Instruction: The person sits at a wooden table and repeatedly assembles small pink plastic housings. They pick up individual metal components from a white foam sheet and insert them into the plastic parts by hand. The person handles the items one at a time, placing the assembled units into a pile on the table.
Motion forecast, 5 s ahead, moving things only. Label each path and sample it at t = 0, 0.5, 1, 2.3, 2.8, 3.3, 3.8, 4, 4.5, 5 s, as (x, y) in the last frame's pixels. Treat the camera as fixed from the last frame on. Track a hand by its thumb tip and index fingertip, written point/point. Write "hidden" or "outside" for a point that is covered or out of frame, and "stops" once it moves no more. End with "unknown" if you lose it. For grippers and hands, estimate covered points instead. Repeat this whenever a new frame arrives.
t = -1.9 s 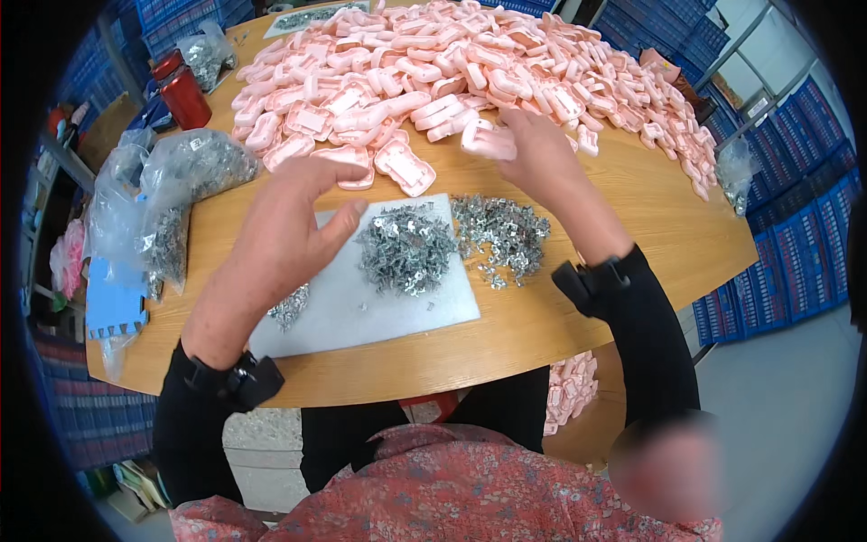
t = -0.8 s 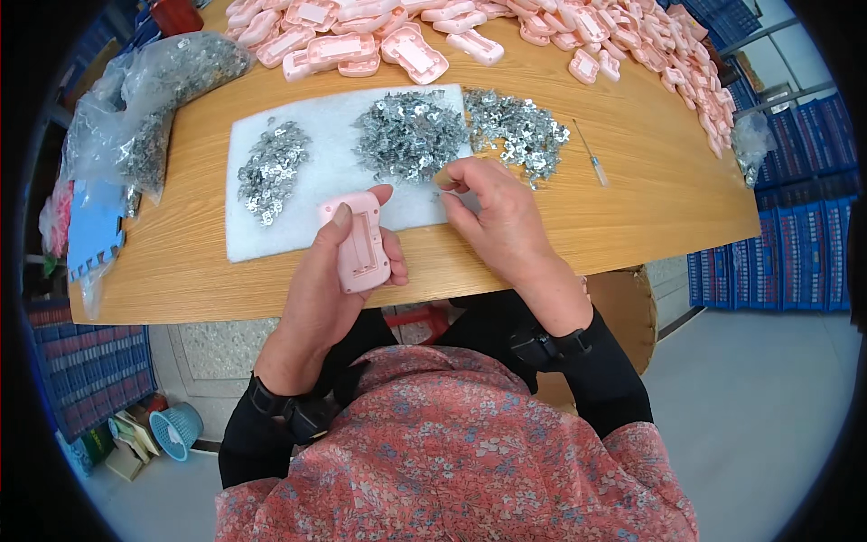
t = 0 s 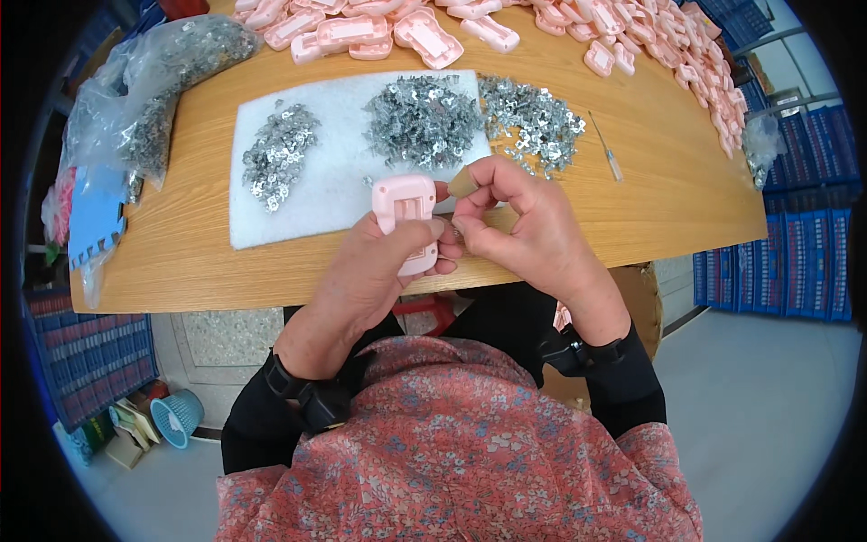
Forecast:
pink plastic housing: (408, 222) (408, 220) (416, 230) (416, 175) (416, 177) (412, 221) (399, 188) (413, 161) (441, 237) (445, 245)
small metal spring contact: (448, 220) (452, 219) (457, 238) (452, 232) (454, 231) (467, 210) (474, 223) (455, 223) (487, 249) (484, 223)
left hand: (436, 221)/(442, 199) (441, 218)/(443, 199) (440, 234)/(449, 223) (373, 143)/(429, 115) (354, 144)/(417, 120) (376, 156)/(455, 168) (344, 138)/(414, 121) (354, 132)/(402, 96) (448, 198)/(468, 193) (442, 211)/(467, 197)
right hand: (464, 224)/(463, 196) (463, 225)/(463, 201) (468, 234)/(467, 209) (463, 223)/(456, 192) (466, 222)/(461, 193) (482, 207)/(496, 178) (486, 219)/(490, 184) (468, 215)/(463, 182) (495, 243)/(482, 204) (496, 224)/(500, 198)

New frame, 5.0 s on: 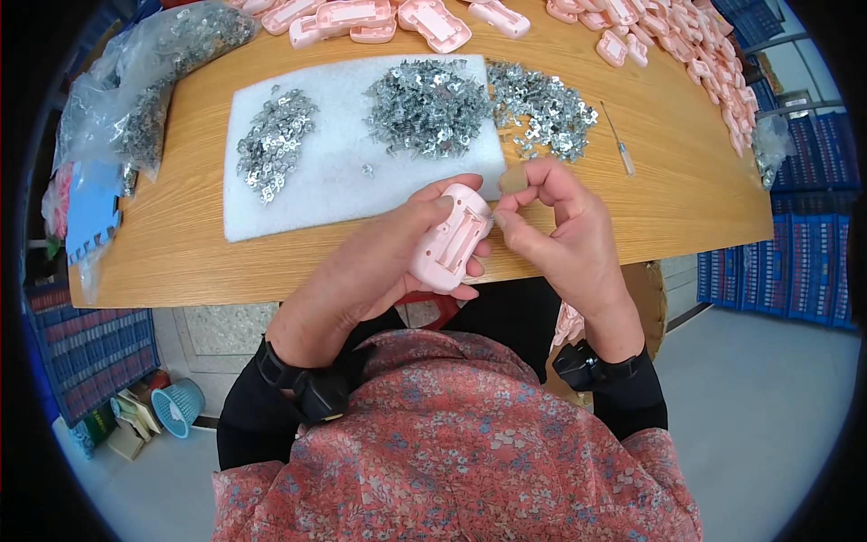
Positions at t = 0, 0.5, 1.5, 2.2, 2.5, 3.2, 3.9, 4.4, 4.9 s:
pink plastic housing: (450, 238) (453, 236) (454, 242) (461, 249) (465, 248) (415, 245) (365, 227) (289, 222) (334, 194)
small metal spring contact: (492, 215) (486, 208) (471, 208) (468, 218) hidden hidden hidden hidden hidden
small metal contact piece: hidden hidden hidden hidden hidden hidden (529, 158) (367, 165) (376, 188)
left hand: (447, 202)/(474, 188) (451, 197)/(475, 187) (445, 196)/(479, 201) (456, 228)/(468, 201) (462, 217)/(472, 203) (425, 207)/(463, 227) (335, 193)/(380, 172) (268, 198)/(310, 161) (368, 196)/(363, 145)
right hand: (504, 218)/(509, 190) (499, 212)/(508, 187) (482, 206)/(494, 192) (483, 212)/(485, 194) (491, 201)/(484, 186) (458, 220)/(462, 211) (535, 173)/(542, 157) (379, 169)/(371, 156) (390, 188)/(395, 165)

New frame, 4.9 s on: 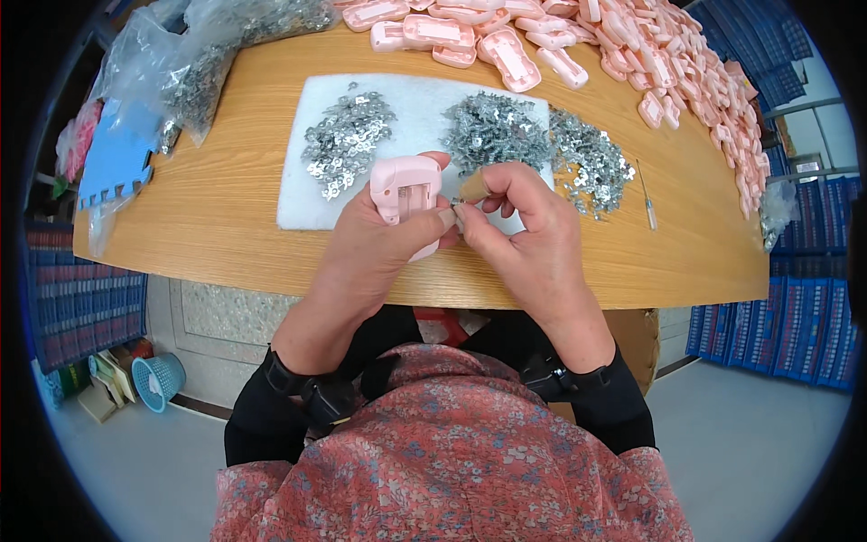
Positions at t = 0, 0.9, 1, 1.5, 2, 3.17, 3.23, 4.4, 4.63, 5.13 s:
pink plastic housing: (409, 205) (388, 255) (379, 259) (311, 246) (321, 207) (355, 205) (354, 203) (408, 241) (417, 246) (425, 247)
small metal contact piece: (455, 207) (484, 181) hidden hidden hidden hidden hidden hidden hidden hidden
small flat metal contact: hidden hidden hidden (358, 175) (396, 166) (402, 213) (403, 203) (437, 218) (440, 215) (450, 213)
left hand: (448, 214)/(441, 164) (422, 267)/(424, 223) (413, 274)/(417, 227) (339, 242)/(339, 196) (346, 193)/(348, 160) (394, 206)/(385, 166) (398, 207)/(388, 165) (369, 184)/(443, 194) (383, 185)/(451, 209) (390, 187)/(453, 199)
right hand: (468, 211)/(478, 191) (493, 187)/(496, 172) (454, 183)/(457, 166) (369, 179)/(364, 163) (400, 169)/(407, 149) (422, 209)/(402, 175) (426, 207)/(415, 173) (447, 219)/(460, 187) (449, 222)/(459, 196) (467, 218)/(469, 194)

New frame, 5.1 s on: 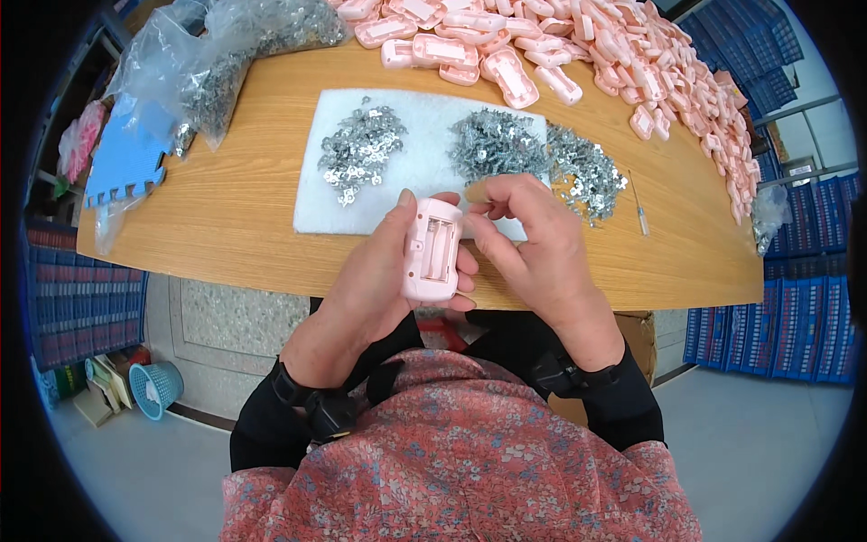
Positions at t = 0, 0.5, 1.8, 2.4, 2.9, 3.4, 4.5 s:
pink plastic housing: (433, 251) (450, 270) (425, 277) (476, 250) (504, 298) (468, 271) (509, 228)
small metal contact plate: hidden hidden hidden hidden hidden (571, 213) (542, 232)
left hand: (402, 194)/(460, 207) (444, 235)/(452, 206) (428, 237)/(474, 247) (460, 212)/(490, 212) (512, 269)/(521, 256) (462, 215)/(503, 232) (544, 244)/(535, 192)
right hand: (474, 222)/(477, 199) (470, 228)/(469, 201) (472, 253)/(471, 230) (484, 286)/(516, 216) (525, 292)/(534, 248) (580, 219)/(586, 207) (550, 237)/(564, 224)

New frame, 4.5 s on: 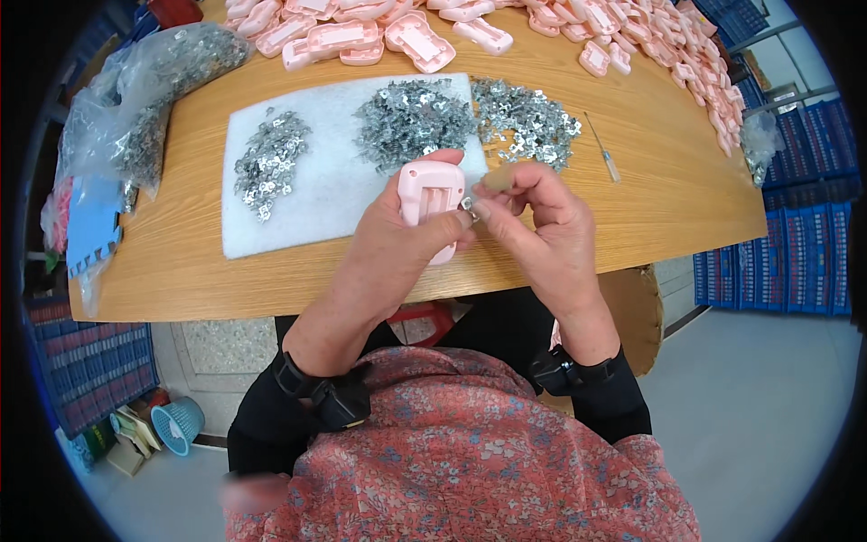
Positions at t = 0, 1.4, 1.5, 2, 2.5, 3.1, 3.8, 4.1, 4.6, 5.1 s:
pink plastic housing: (431, 209) (433, 251) (435, 252) (444, 260) (432, 254) (401, 261) (502, 313) (498, 339) (488, 293) (500, 263)
small metal contact plate: (469, 205) (445, 221) (451, 218) (451, 228) hidden hidden hidden hidden hidden hidden
left hand: (470, 219)/(458, 160) (414, 199)/(460, 223) (414, 199)/(458, 214) (429, 213)/(454, 205) (425, 227)/(449, 216) (403, 228)/(447, 231) (483, 278)/(524, 309) (489, 300)/(524, 326) (483, 261)/(511, 272) (492, 229)/(517, 252)
right hand: (480, 209)/(494, 191) (460, 222)/(461, 201) (466, 218)/(472, 196) (459, 222)/(461, 209) (473, 211)/(468, 193) (454, 233)/(448, 208) (544, 294)/(536, 273) (543, 313)/(537, 289) (530, 291)/(537, 271) (517, 294)/(523, 273)

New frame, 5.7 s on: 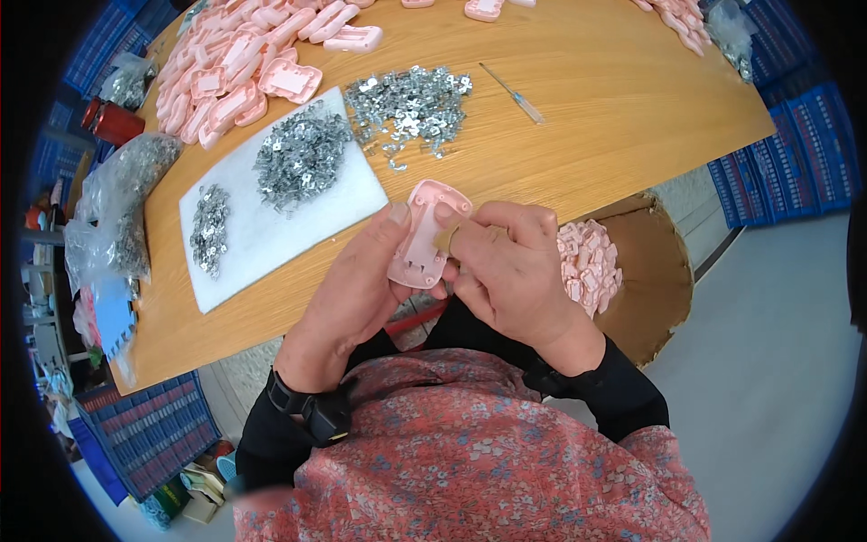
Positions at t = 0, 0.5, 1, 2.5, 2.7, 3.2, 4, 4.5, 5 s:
pink plastic housing: (428, 234) (505, 229) hidden hidden hidden hidden hidden hidden hidden
pink plastic housing: (290, 79) (290, 79) (290, 79) (273, 261) (275, 266) (275, 262) (286, 237) (290, 225) (291, 231)
small metal spring contact: hidden hidden hidden hidden hidden (346, 172) (324, 199) (304, 224) (308, 223)
left hand: (397, 202)/(448, 217) (482, 193)/(522, 214) (430, 166)/(439, 165) (241, 230)/(288, 208) (251, 240)/(298, 217) (270, 243)/(298, 215) (296, 230)/(308, 197) (302, 217)/(317, 189) (297, 222)/(321, 189)
right hand: (463, 268)/(453, 240) (561, 226)/(566, 202) (641, 267)/(640, 261) (384, 190)/(381, 175) (355, 177)/(349, 165) (358, 176)/(351, 159) (337, 208)/(322, 192) (317, 228)/(295, 204) (321, 225)/(307, 203)

